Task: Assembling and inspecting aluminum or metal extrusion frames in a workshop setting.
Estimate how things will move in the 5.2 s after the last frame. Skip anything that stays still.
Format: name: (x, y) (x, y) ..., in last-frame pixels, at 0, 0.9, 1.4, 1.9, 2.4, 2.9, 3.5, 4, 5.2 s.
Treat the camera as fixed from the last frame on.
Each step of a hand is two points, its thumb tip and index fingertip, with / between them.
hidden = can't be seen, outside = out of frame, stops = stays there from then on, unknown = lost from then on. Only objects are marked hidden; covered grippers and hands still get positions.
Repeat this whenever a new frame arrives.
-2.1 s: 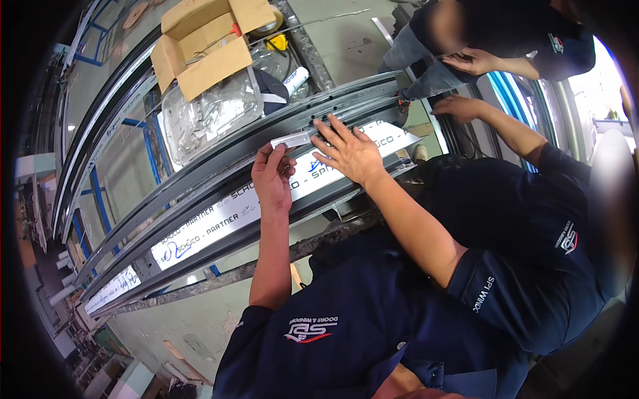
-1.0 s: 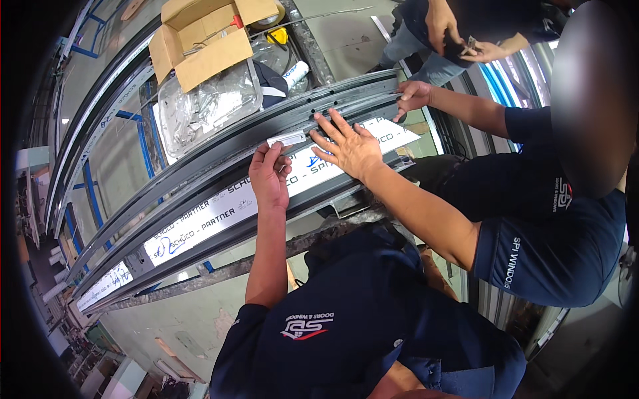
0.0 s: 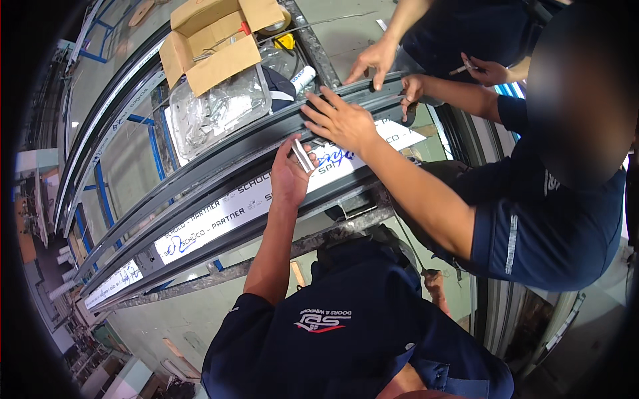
small silver metal connector block: (303, 156) (260, 257) (198, 224) (184, 213) (175, 180) (178, 190) (209, 123) (172, 170) (209, 280)
long thin metal rod: hidden (351, 260) (203, 157) (213, 110) stops
long metal rod with shaped tip: (277, 35) (277, 35) (277, 35) (277, 35) (277, 35) (263, 36) (246, 32) (232, 56) (268, 295)
left hand: (289, 143)/(299, 137) (250, 247)/(260, 244) (188, 225)/(194, 224) (176, 215)/(181, 214) (172, 178)/(176, 174) (177, 188)/(180, 184) (216, 118)/(215, 116) (158, 163)/(164, 153) (193, 272)/(200, 242)
right hand: (420, 272)/(418, 268) (399, 285)/(395, 294) (206, 161)/(213, 157) (219, 107)/(223, 101) (304, 33)/(300, 23) (294, 32)/(300, 27) (285, 26)/(291, 25) (239, 66)/(246, 56) (286, 299)/(289, 291)

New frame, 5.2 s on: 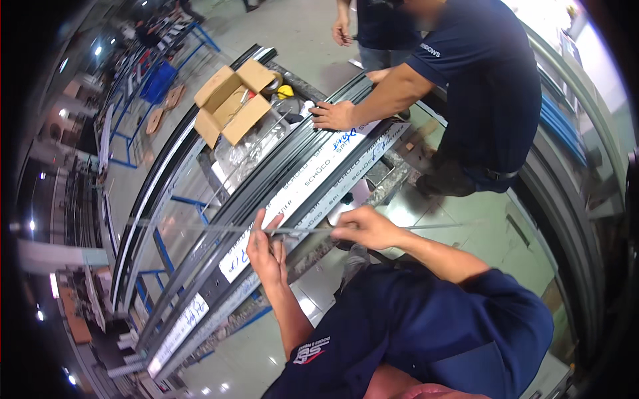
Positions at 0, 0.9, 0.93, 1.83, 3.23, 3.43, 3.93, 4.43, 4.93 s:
small silver metal connector block: (270, 242) (317, 204) (321, 203) (336, 171) (304, 139) (304, 140) (304, 140) (315, 130) (323, 125)
long metal rod with shaped tip: (319, 230) (351, 210) (353, 207) (387, 176) (366, 162) (365, 163) (369, 166) (367, 162) (349, 131)
left hand: (255, 229)/(259, 212) (325, 197)/(333, 193) (329, 197)/(337, 193) (329, 162)/(336, 158) (310, 134)/(304, 136) (310, 134)/(303, 137) (310, 135)/(303, 139) (320, 124)/(315, 128) (330, 120)/(322, 124)
right hand: (337, 234)/(340, 234) (413, 271)/(415, 281) (414, 271)/(416, 281) (445, 209)/(456, 222) (430, 202)/(439, 215) (429, 201)/(438, 214) (432, 200)/(439, 211) (430, 195)/(440, 208) (425, 169)/(435, 181)

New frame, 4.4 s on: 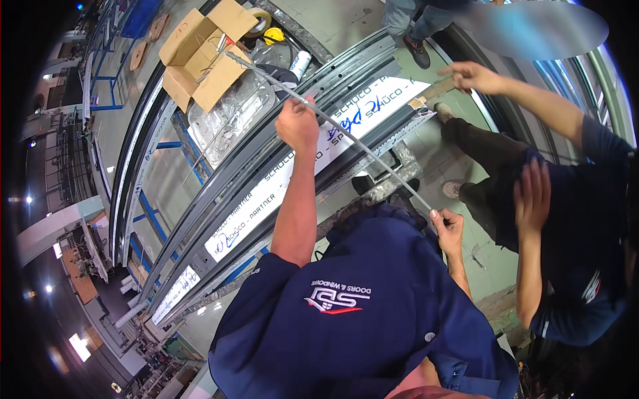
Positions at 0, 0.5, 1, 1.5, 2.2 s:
small silver metal connector block: (301, 106) (312, 98) (310, 94) hidden hidden
long metal rod with shaped tip: (365, 149) (345, 116) (336, 187) (403, 174) (485, 45)
left hand: (308, 99)/(300, 101) (321, 92)/(311, 95) (311, 96)/(303, 101) (307, 116)/(282, 124) (447, 39)/(446, 42)
right hand: (432, 210)/(438, 226) (435, 192)/(442, 206) (419, 157)/(431, 161) (474, 126)/(479, 124) (520, 45)/(528, 48)

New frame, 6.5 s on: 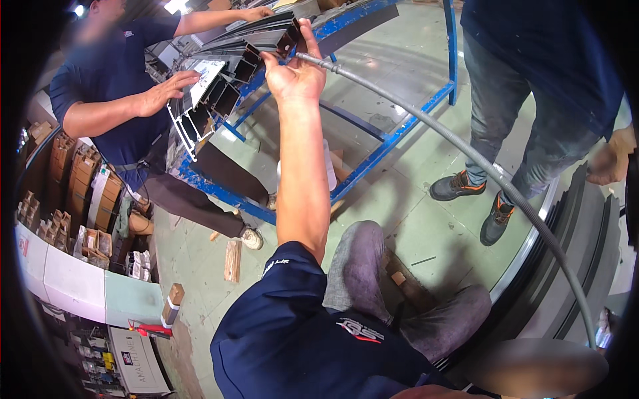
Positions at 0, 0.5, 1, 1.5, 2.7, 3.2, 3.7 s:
long metal rod with shaped tip: (479, 160) (486, 165) (483, 180) (470, 179) (476, 199) (479, 197) (481, 194)
left hand: (256, 52)/(294, 26) (262, 59)/(301, 32) (292, 57)/(293, 39) (296, 47)/(304, 31) (278, 51)/(288, 36) (284, 47)/(292, 39) (279, 49)/(291, 34)

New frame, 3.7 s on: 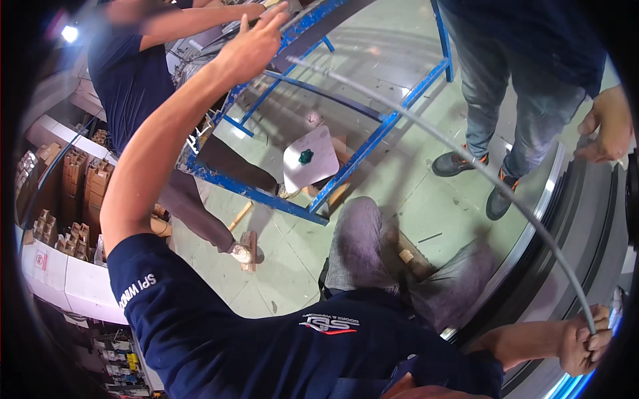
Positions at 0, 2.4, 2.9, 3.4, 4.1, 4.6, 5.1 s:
long metal rod with shaped tip: (474, 163) hidden hidden (458, 139) (470, 136) (475, 134) (484, 235)
left hand: (259, 47)/(268, 32) (264, 73)/(244, 43) (268, 67)/(252, 64) (261, 56)/(274, 50) (263, 61)/(270, 55) (278, 55)/(286, 51) (324, 140)/(350, 139)

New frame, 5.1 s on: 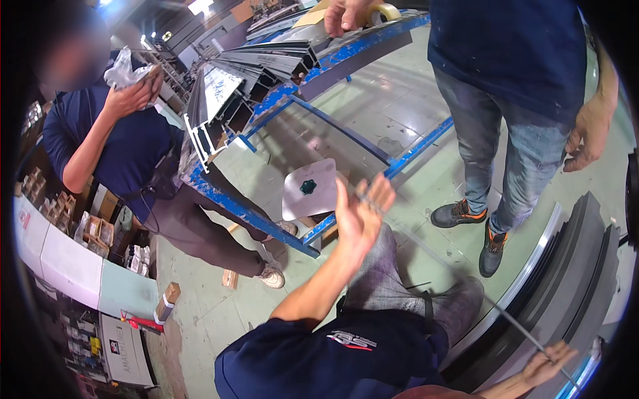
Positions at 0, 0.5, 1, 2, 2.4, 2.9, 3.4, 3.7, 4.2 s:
long metal rod with shaped tip: (474, 289) (431, 318) (403, 286) (376, 272) (378, 274) (372, 271) hidden hidden hidden
left hand: (342, 180)/(367, 184) (336, 229)/(340, 235) (341, 224)/(336, 219) (371, 275)/(369, 262) (370, 277)/(369, 262) (369, 278)/(368, 262) (365, 283)/(367, 262) (368, 280)/(370, 258) (304, 115)/(290, 86)
right hand: (572, 349)/(556, 357) (441, 301)/(429, 298) (454, 314)/(443, 310) (308, 74)/(308, 82) (310, 72)/(307, 77) (309, 72)/(312, 78) (298, 70)/(300, 80) (291, 74)/(297, 86) (296, 78)/(297, 88)

